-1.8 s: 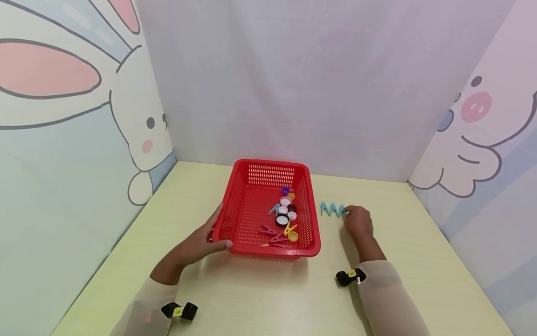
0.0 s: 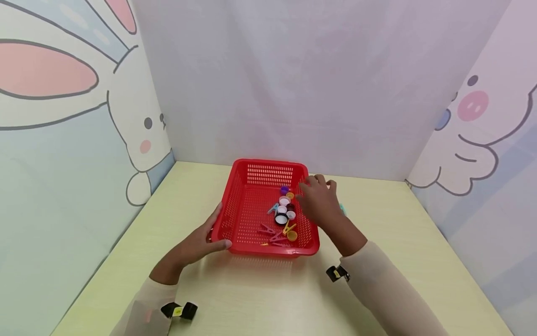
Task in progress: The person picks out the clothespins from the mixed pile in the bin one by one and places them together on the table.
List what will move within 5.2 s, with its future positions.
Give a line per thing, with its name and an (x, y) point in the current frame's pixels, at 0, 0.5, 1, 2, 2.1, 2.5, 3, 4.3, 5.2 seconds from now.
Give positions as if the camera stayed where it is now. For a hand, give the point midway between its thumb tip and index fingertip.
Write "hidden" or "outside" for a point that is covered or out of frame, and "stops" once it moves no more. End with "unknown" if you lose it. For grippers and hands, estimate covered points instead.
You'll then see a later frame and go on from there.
light blue clothespin: (273, 208) (273, 208) (273, 208) (272, 211) (273, 211) (273, 210) (273, 209) (271, 206) (282, 195)
right hand: (298, 195) (281, 208) (277, 213) (277, 225) (277, 227) (278, 229) (280, 231) (269, 212) (282, 203)

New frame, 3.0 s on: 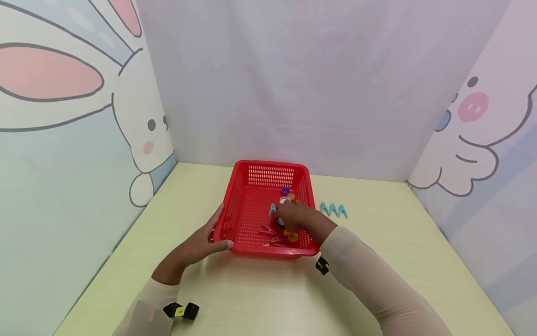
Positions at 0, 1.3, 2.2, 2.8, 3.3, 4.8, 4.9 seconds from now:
light blue clothespin: (273, 209) (271, 206) (282, 194) (300, 194) (319, 197) (327, 219) (326, 220)
right hand: (280, 231) (269, 212) (282, 203) (302, 198) (322, 201) (326, 223) (326, 225)

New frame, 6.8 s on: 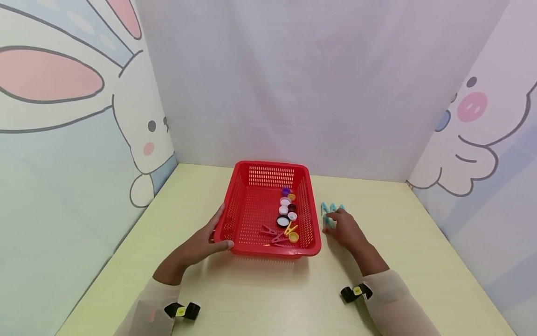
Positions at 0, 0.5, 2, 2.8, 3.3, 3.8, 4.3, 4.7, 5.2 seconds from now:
right hand: (326, 226) (326, 225) (304, 222) (297, 236) (294, 237) (296, 239) (296, 239) (293, 237) (287, 230)

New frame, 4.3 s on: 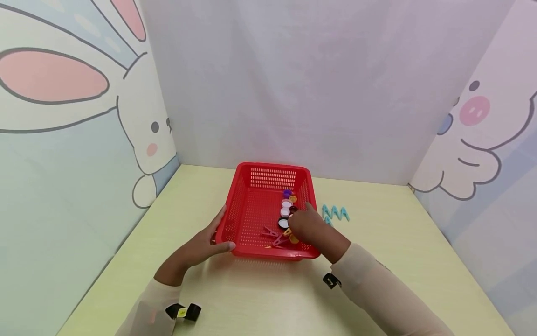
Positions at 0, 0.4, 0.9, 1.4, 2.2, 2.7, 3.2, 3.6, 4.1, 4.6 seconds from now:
yellow clothespin: (288, 232) (287, 230) (285, 223) (286, 220) (283, 210) (306, 194) (330, 195) (339, 207) (340, 215) (338, 221)
right hand: (297, 241) (294, 239) (288, 232) (290, 229) (285, 221) (308, 203) (332, 201) (339, 210) (340, 222) (339, 228)

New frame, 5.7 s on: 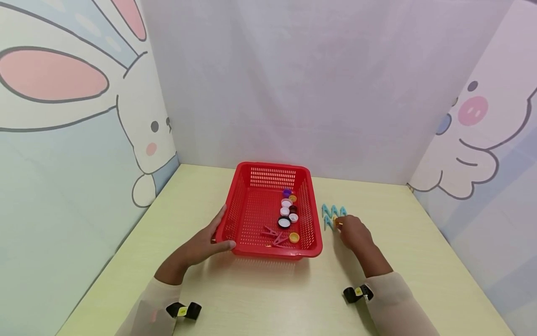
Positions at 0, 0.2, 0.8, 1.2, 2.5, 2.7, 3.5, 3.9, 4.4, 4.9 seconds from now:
right hand: (340, 230) (341, 230) (343, 227) (343, 222) (296, 214) (286, 221) (269, 239) (266, 244) (266, 250) (267, 250)

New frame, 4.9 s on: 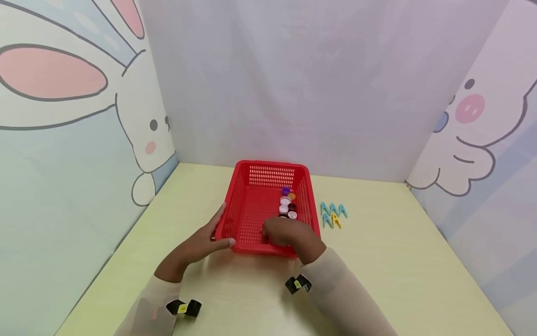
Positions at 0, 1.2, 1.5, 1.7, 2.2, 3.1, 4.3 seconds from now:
yellow clothespin: hidden (255, 240) (255, 238) (255, 237) (254, 232) (267, 217) (310, 201)
right hand: (266, 247) (264, 248) (261, 246) (262, 244) (256, 238) (265, 227) (312, 209)

